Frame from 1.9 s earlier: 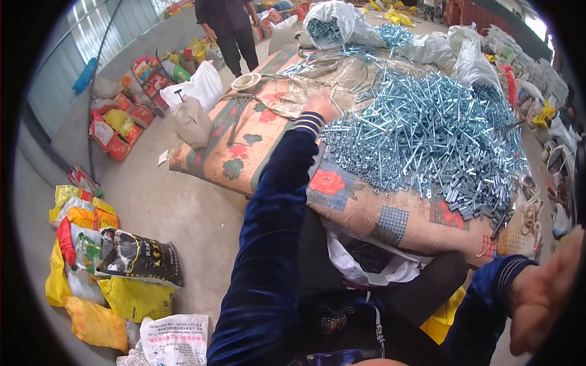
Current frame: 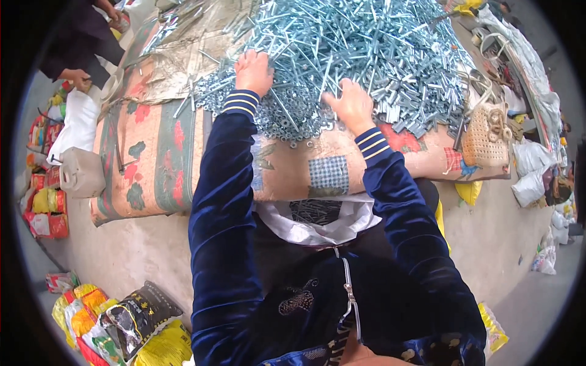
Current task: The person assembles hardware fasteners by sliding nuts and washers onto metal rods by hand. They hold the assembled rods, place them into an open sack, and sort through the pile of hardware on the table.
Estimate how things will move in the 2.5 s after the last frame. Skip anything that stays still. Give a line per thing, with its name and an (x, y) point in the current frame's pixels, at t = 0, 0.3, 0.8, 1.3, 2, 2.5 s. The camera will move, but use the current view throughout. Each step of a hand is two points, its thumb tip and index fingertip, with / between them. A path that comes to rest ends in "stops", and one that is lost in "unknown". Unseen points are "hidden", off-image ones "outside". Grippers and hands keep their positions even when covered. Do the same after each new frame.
bunch of long silver metal rods: hidden hidden (225, 20) (196, 57) (225, 109) (238, 125)
small bunch of silver metal rods: hidden hidden (357, 100) (323, 73) (323, 72) (342, 43)
left hand: (268, 71)/(262, 61) (272, 69)/(263, 62) (235, 25)/(227, 27) (205, 52)/(212, 60) (228, 98)/(231, 98) (237, 107)/(236, 106)
right hand: (330, 95)/(344, 90) (335, 106)/(342, 95) (349, 89)/(347, 90) (321, 78)/(326, 74) (325, 75)/(326, 70) (329, 48)/(328, 50)

